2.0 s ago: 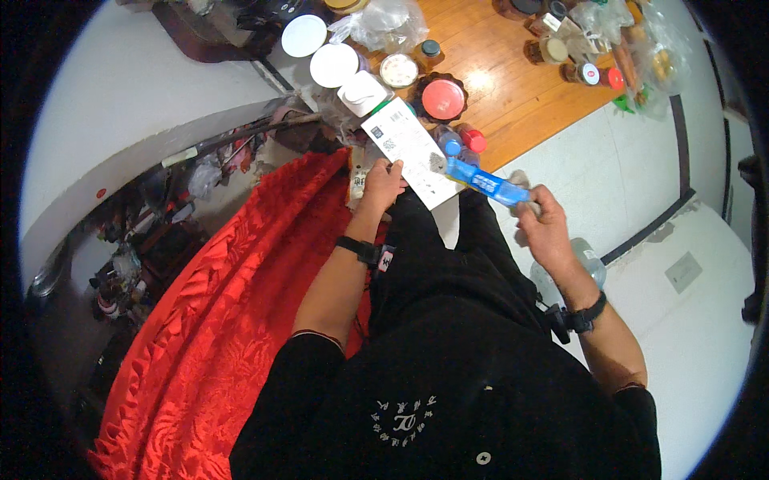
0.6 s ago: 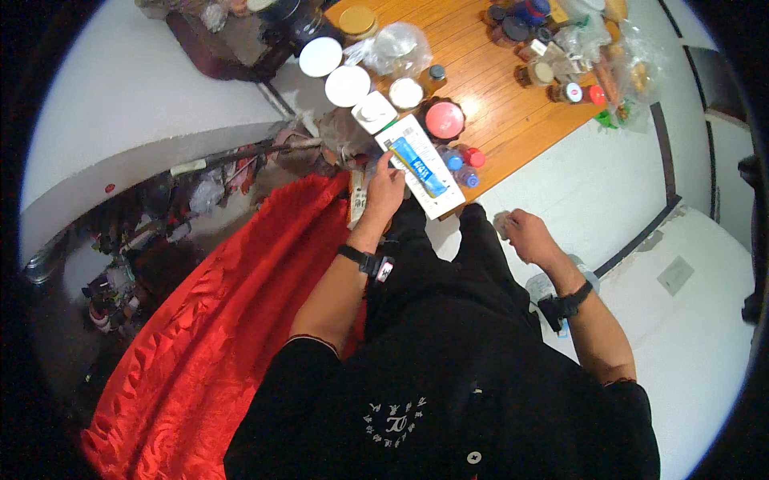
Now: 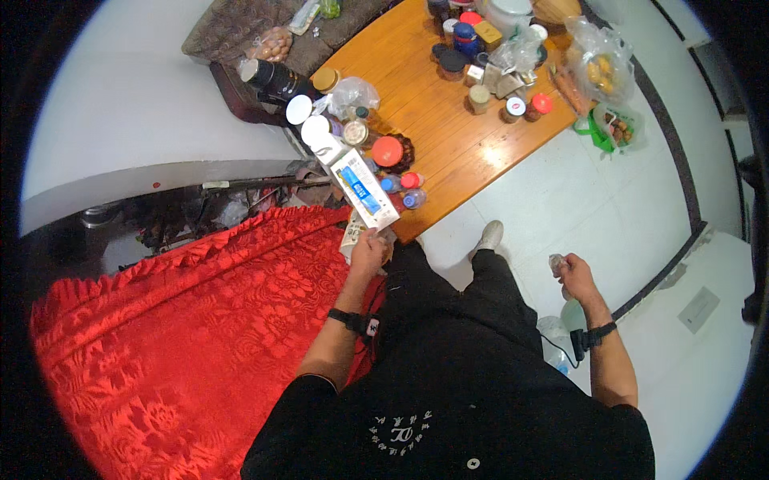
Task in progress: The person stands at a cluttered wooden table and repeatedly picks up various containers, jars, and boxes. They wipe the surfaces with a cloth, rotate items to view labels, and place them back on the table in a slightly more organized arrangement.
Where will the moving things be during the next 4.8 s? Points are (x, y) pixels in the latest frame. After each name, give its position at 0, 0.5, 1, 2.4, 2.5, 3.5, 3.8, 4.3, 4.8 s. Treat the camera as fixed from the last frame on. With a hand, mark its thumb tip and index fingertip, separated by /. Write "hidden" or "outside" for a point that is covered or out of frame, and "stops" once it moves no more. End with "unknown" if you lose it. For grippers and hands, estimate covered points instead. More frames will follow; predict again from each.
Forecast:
grey wiping cloth: (556, 264) (574, 300) (600, 279) (557, 165) (554, 172) (499, 187) (496, 187) (473, 198) (478, 198)
left hand: (378, 240)/(373, 231) (432, 239)/(425, 230) (443, 213)/(440, 207) (555, 159)/(530, 137) (550, 167)/(531, 148) (479, 202)/(481, 208) (479, 194)/(484, 193) (453, 203)/(462, 198) (460, 204)/(468, 199)
right hand: (561, 262)/(560, 268) (579, 299)/(575, 301) (605, 279)/(600, 281) (561, 153)/(544, 153) (557, 162)/(541, 164) (543, 96)/(536, 100) (528, 78)/(524, 81) (494, 71)/(494, 73) (511, 56)/(508, 54)

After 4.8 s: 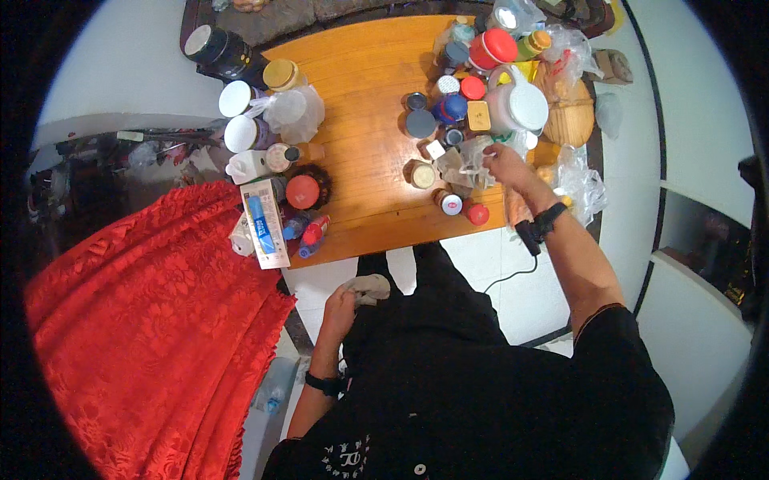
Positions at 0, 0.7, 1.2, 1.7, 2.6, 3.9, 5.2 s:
grey wiping cloth: (369, 288) (376, 280) (384, 281) (387, 285) (392, 299) (415, 210) (374, 174)
white plastic pitcher: (517, 106) (517, 106) (517, 106) (513, 109) (504, 109) (576, 154) (443, 170)
left hand: (350, 290)/(360, 283) (360, 283)/(370, 276) (370, 283)/(376, 277) (375, 289)/(376, 287) (381, 304)/(384, 298) (399, 232)/(397, 214) (409, 215)/(389, 184)
right hand: (483, 158)/(483, 149) (519, 171)/(521, 167) (530, 97)/(539, 84) (508, 82)/(521, 70) (498, 69)/(505, 65) (588, 96)/(581, 70) (508, 112)/(504, 110)

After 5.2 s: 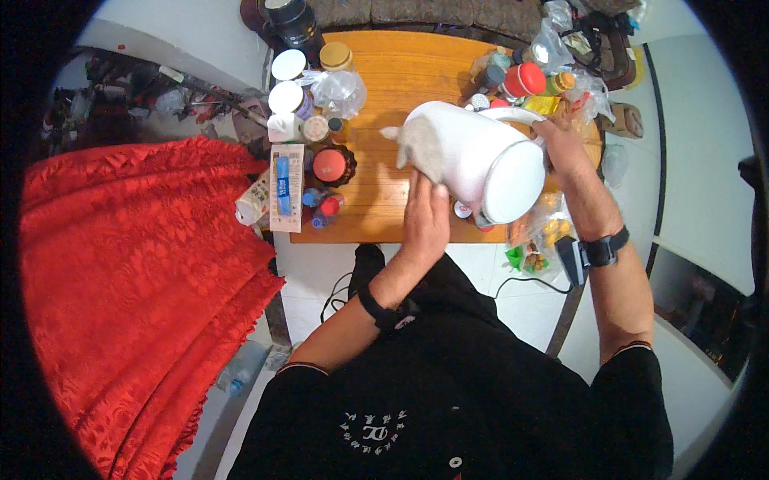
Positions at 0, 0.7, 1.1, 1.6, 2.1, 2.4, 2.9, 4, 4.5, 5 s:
grey wiping cloth: (419, 146) (433, 204) (435, 208) (371, 232) (356, 264) (357, 263) (361, 270) (378, 253) (392, 247) (389, 254)
white plastic pitcher: (475, 160) (452, 149) (436, 144) (429, 84) (402, 48) (400, 40) (389, 32) (369, 39) stops
left hand: (443, 187)/(428, 160) (413, 169)/(439, 164) (405, 189)/(424, 192) (368, 238)/(375, 239) (352, 272)/(358, 274) (353, 272)/(360, 274) (356, 279)/(362, 281) (372, 262)/(379, 262) (386, 261)/(385, 253) (377, 264)/(381, 259)
right hand: (536, 122)/(531, 123) (508, 134)/(514, 129) (484, 120)/(492, 113) (439, 43)/(454, 32) (402, 13)/(405, 7) (394, 7)/(395, 3) (374, 3)/(381, 0) (521, 169)/(527, 161) (510, 211)/(514, 203) (511, 220)/(517, 203)

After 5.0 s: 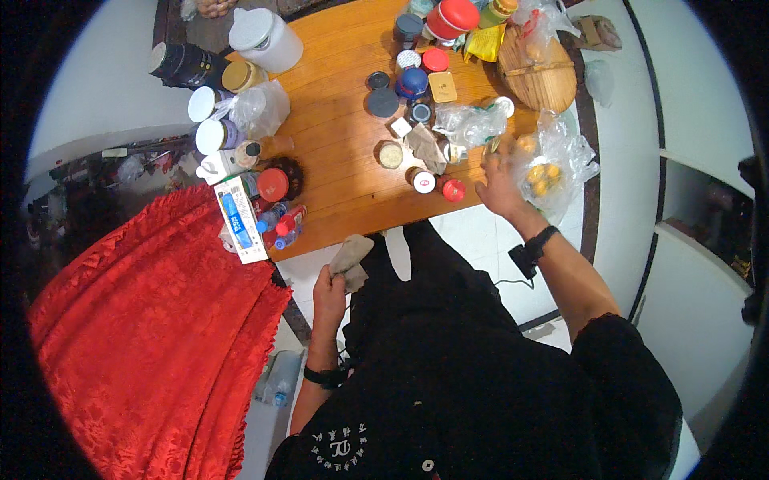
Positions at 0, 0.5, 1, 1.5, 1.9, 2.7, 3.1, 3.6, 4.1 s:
grey wiping cloth: (351, 259) (348, 270) (366, 272) (368, 267) (367, 258) (359, 294) (301, 272) (305, 254) (320, 275)
yellow rectangular tea tin: (442, 88) (442, 88) (443, 86) (446, 92) (463, 81) (374, 267) (330, 308) (310, 346) (314, 305)
left hand: (340, 274)/(345, 266) (339, 283)/(342, 275) (356, 285)/(359, 279) (359, 282)/(362, 275) (360, 273)/(363, 265) (359, 297)/(327, 258) (279, 272)/(282, 239) (313, 261)/(337, 233) (336, 266)/(362, 243)
right hand: (480, 182)/(483, 160) (460, 144)/(460, 131) (434, 105)/(459, 92) (445, 110)/(467, 96) (464, 91)/(485, 83) (377, 288)/(396, 254) (351, 316)/(377, 282) (346, 348)/(340, 295) (350, 285)/(349, 209)

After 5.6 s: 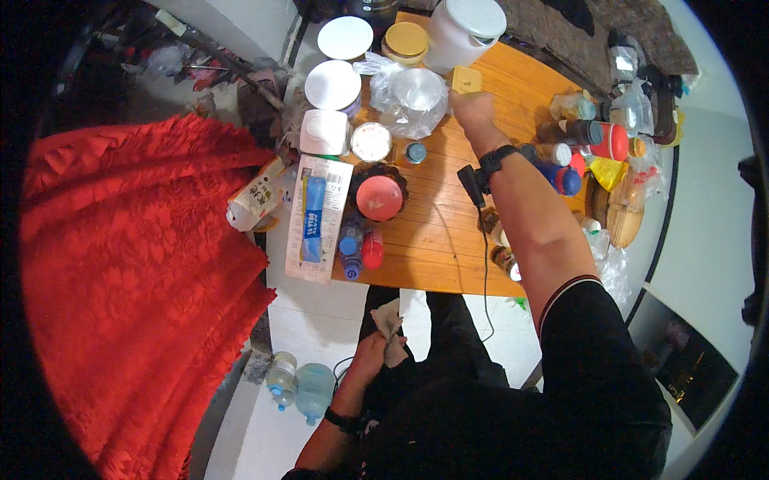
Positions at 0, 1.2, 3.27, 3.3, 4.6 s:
grey wiping cloth: (389, 329) (422, 328) (492, 317) (505, 314) (506, 313)
large red canister: (608, 140) (608, 140) (622, 167) (623, 180) (575, 366)
left hand: (384, 332)/(396, 329) (415, 329)/(425, 331) (477, 316)/(475, 309) (489, 316)/(488, 306) (503, 333)/(512, 310)
right hand: (448, 89)/(464, 100) (550, 183)/(579, 172) (622, 167)/(640, 157) (623, 183)/(641, 168) (565, 393)/(630, 328)

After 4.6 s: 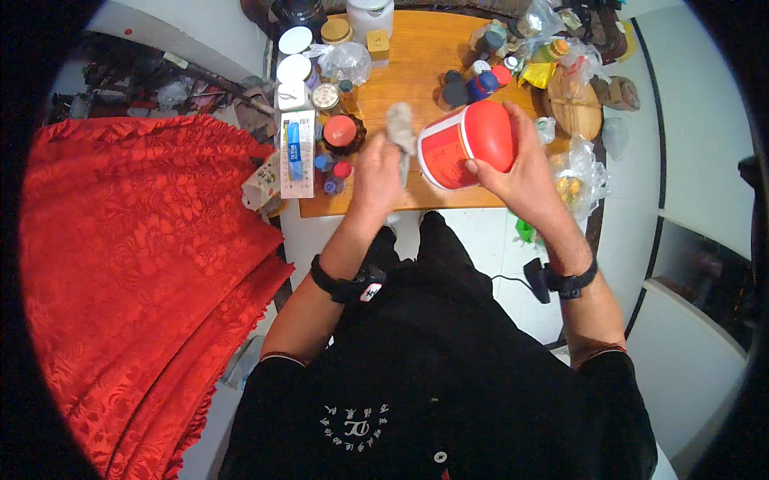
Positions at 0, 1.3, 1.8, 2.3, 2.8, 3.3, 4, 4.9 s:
grey wiping cloth: (400, 132) (389, 221) (373, 239) (388, 235) (385, 233) (387, 230) (493, 167) (533, 170)
large red canister: (467, 146) (460, 222) (443, 189) (447, 185) stops
small red-lidded jar: hidden (495, 180) (495, 180) (495, 180) (495, 180) (502, 184) (493, 190) (535, 197)
left hand: (400, 142)/(411, 135) (385, 218)/(392, 219) (370, 236)/(371, 238) (385, 233)/(386, 235) (382, 230)/(384, 232) (382, 228)/(382, 229) (478, 172)/(485, 165) (515, 177)/(520, 159)
right hand: (465, 166)/(506, 106) (457, 235)/(481, 198) (448, 203)/(446, 176) (453, 197)/(447, 175) (488, 199)/(506, 176) (500, 191)/(516, 185) (484, 204)/(504, 172) (520, 203)/(544, 173)

